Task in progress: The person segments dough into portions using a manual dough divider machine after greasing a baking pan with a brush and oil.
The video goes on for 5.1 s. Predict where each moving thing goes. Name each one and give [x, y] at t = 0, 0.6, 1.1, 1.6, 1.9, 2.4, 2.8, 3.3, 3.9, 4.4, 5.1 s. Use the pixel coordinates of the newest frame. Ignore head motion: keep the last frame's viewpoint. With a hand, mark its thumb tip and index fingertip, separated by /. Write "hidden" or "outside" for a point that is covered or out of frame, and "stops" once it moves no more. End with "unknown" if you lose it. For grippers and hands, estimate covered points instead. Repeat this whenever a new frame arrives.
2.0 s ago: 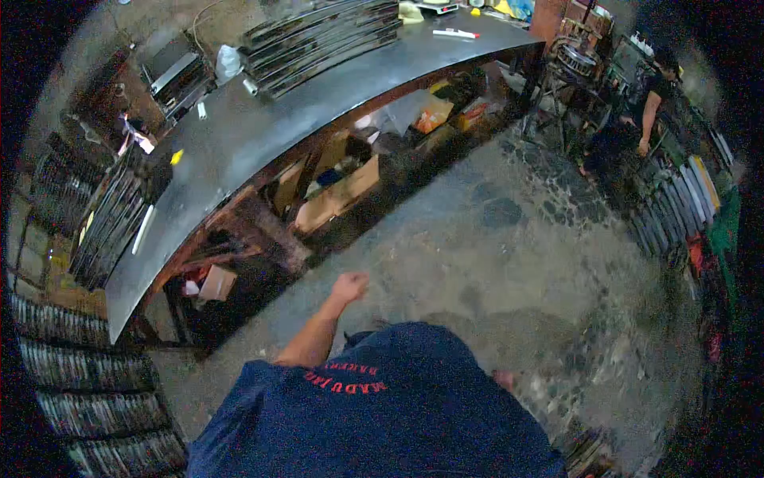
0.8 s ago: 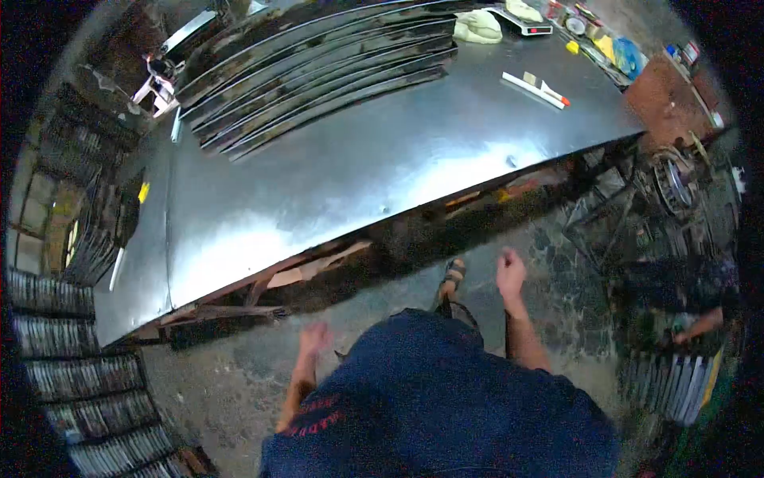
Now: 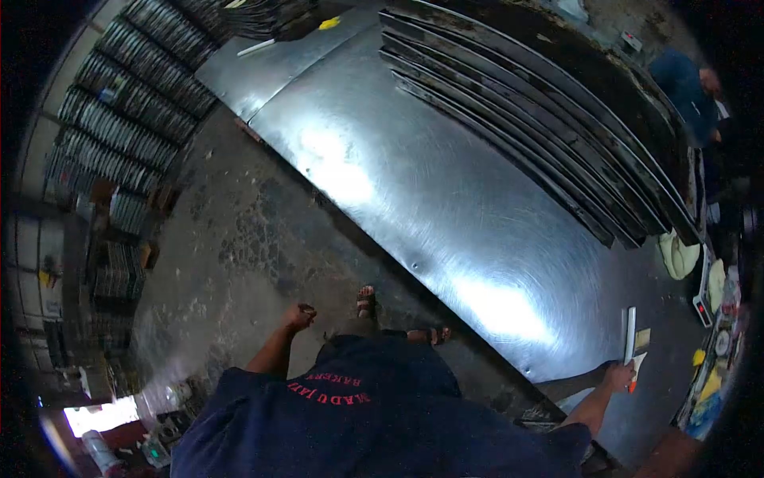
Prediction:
white plastic rolling pin: [630, 336] [455, 218] [306, 117] [386, 83] stops
left hand: [316, 310]/[315, 311] [351, 250]/[360, 251] [305, 130]/[307, 130] [376, 89]/[377, 80] [386, 100]/[384, 92] [489, 339]/[509, 332] [470, 370]/[477, 360] [496, 369]/[491, 362] [461, 414]/[456, 410] [457, 439]/[454, 433] [497, 470]/[503, 457]
right hand: [623, 365]/[635, 360] [460, 265]/[471, 250] [370, 220]/[382, 199] [351, 382]/[354, 385] [293, 365]/[290, 367] [403, 412]/[402, 412] [406, 439]/[403, 437] [415, 452]/[412, 449] outside outside outside

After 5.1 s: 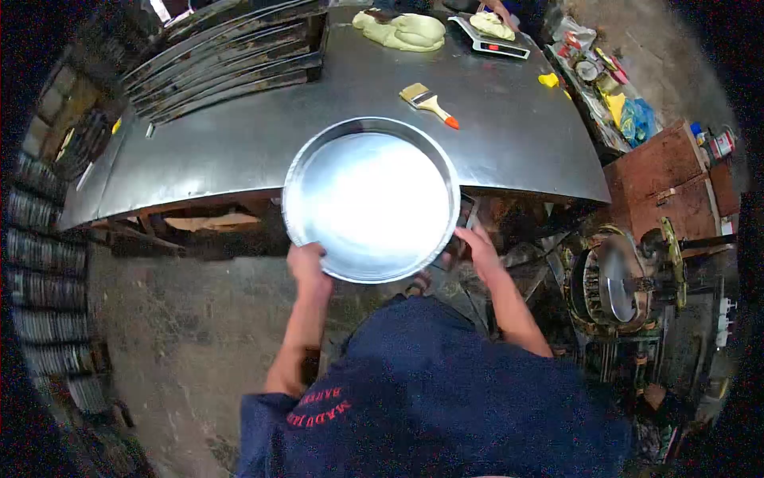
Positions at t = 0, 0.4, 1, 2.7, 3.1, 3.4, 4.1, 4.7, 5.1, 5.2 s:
brush with orange-tipped handle: [427, 103] [427, 103] [440, 93] [542, 92] [463, 82] [346, 111] [280, 89] [156, 171] [232, 117] [226, 124]
round metal pan with handle: [371, 200] [337, 171] [370, 122] [371, 115] stops
left hand: [323, 247]/[316, 232] [299, 222]/[292, 217] [318, 150]/[313, 154] [323, 141]/[315, 141] [308, 184]/[300, 185] [303, 358]/[307, 359] [243, 392]/[249, 394] [148, 313]/[152, 315] [155, 350]/[158, 351] [153, 350]/[156, 351]
right hand: [460, 231]/[463, 208] [446, 126]/[454, 110] [457, 77]/[467, 87] [549, 89]/[548, 87] [484, 81]/[473, 80] [361, 99]/[348, 104] [254, 81]/[263, 79] [140, 162]/[143, 162] [212, 110]/[219, 110] [206, 117]/[214, 117]

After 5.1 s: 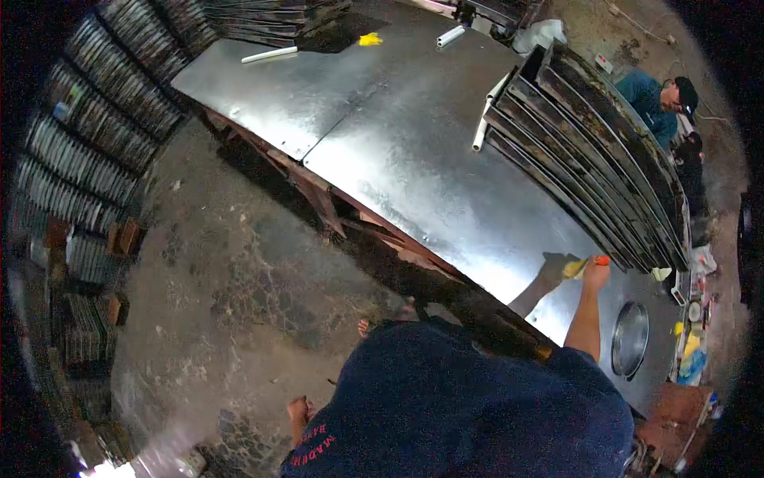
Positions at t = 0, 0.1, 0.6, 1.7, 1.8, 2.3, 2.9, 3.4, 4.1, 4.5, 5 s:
brush with orange-tipped handle: [585, 265] [575, 262] [350, 95] [322, 49] [389, 50] [376, 83] [460, 178] [352, 141] [434, 194] [435, 169] [551, 257]
left hand: [305, 391]/[307, 391] [298, 386]/[300, 387] [265, 298]/[268, 303] [214, 172]/[217, 177] [202, 201]/[205, 205] [232, 189]/[235, 197] [241, 203]/[242, 209] [227, 215]/[228, 220] [213, 221]/[211, 225] [272, 205]/[269, 210] [290, 233]/[286, 239]
right hand: [591, 255]/[592, 260] [580, 251]/[583, 258] [348, 94]/[352, 93] [329, 45]/[331, 45] [381, 45]/[384, 46] [379, 77]/[379, 81] [466, 174]/[466, 177] [339, 141]/[341, 138] [428, 192]/[434, 193] [436, 168]/[441, 163] [542, 250]/[548, 256]

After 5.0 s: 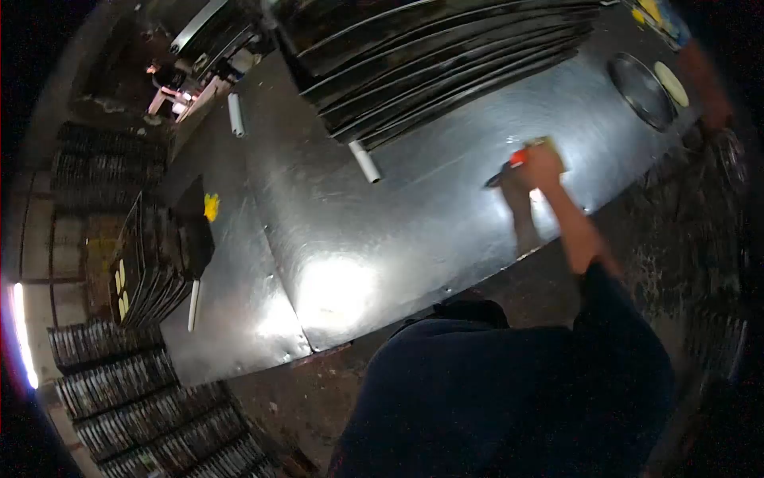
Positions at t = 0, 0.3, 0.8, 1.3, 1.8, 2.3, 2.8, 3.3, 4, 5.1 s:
brush with orange-tipped handle: [534, 154] [457, 242] [572, 207] [610, 160] [672, 157] [678, 110] [607, 87] [636, 128] [621, 64] [621, 64]
round metal pan with handle: [641, 91] [641, 91] [641, 91] [641, 91] [641, 91] [641, 91] [631, 98] [628, 101] [604, 109] [604, 109]
round piece of pale dough: [671, 84] [671, 84] [671, 84] [671, 84] [671, 84] [671, 84] [671, 84] [671, 84] [671, 84] [657, 106]
left hand: [369, 377]/[373, 382] [400, 355]/[402, 361] [452, 383]/[459, 380] [541, 314]/[537, 313] [599, 255]/[594, 251] [635, 103]/[623, 100] [614, 107]/[607, 104] [608, 103]/[601, 106] [617, 120]/[603, 120] [667, 91]/[657, 83]
right hand: [522, 161]/[531, 157] [469, 254]/[465, 247] [592, 199]/[588, 196] [636, 145]/[633, 142] [690, 149]/[686, 147] [699, 107]/[694, 102] [629, 72]/[623, 69] [651, 118]/[646, 115] [666, 74]/[664, 62] [676, 75]/[672, 62]

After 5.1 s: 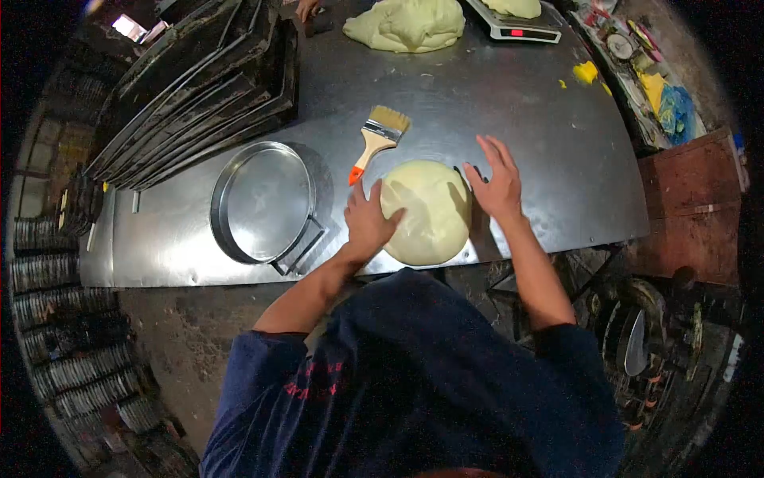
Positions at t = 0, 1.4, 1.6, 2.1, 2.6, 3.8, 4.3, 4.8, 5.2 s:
round metal pan with handle: [264, 202] [264, 202] [264, 202] [264, 202] [264, 202] [264, 202] [264, 202] [257, 226] [266, 276]
round piece of pale dough: [424, 212] [458, 259] [429, 281] [303, 335] [220, 206] [253, 213] [253, 213] [256, 228] [264, 279]
left hand: [402, 197]/[385, 179] [481, 374]/[492, 346] [349, 359]/[336, 326] [201, 362]/[221, 346] [175, 290]/[179, 281] [244, 206]/[233, 184] [250, 225]/[240, 202] [257, 266]/[253, 243] [214, 297]/[229, 294]
right hand: [462, 169]/[473, 142] [458, 269]/[441, 256] [420, 298]/[404, 279] [310, 325]/[302, 299] [201, 216]/[193, 176] [254, 209]/[255, 181] [254, 215]/[255, 187] [302, 221]/[334, 201] [296, 312]/[332, 309]

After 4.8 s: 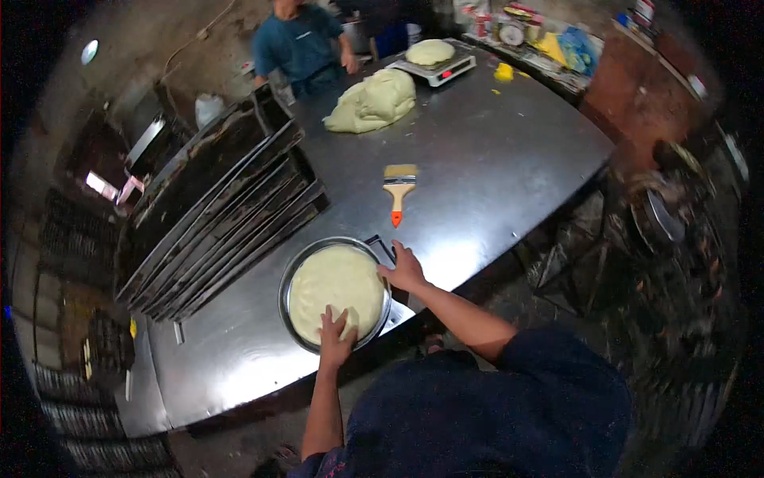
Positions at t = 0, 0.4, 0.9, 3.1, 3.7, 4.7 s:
round metal pan with handle: [335, 294] [360, 339] [496, 334] [656, 233] stops
round piece of pale dough: [337, 293] [361, 338] [499, 336] hidden hidden hidden
long dark dough divider lever: hidden hidden hidden hidden [717, 243] [706, 256]
yellow-green dough divider latch handle: hidden [697, 169] [697, 169] [698, 168] [713, 192] [692, 177]
left hand: [350, 328]/[338, 310] [311, 380]/[324, 375] [452, 341]/[446, 335] [683, 167]/[676, 151] [728, 268]/[724, 263] [684, 150]/[670, 143]
right hand: [379, 268]/[397, 243] [406, 351]/[434, 337] [540, 360]/[542, 362] unknown

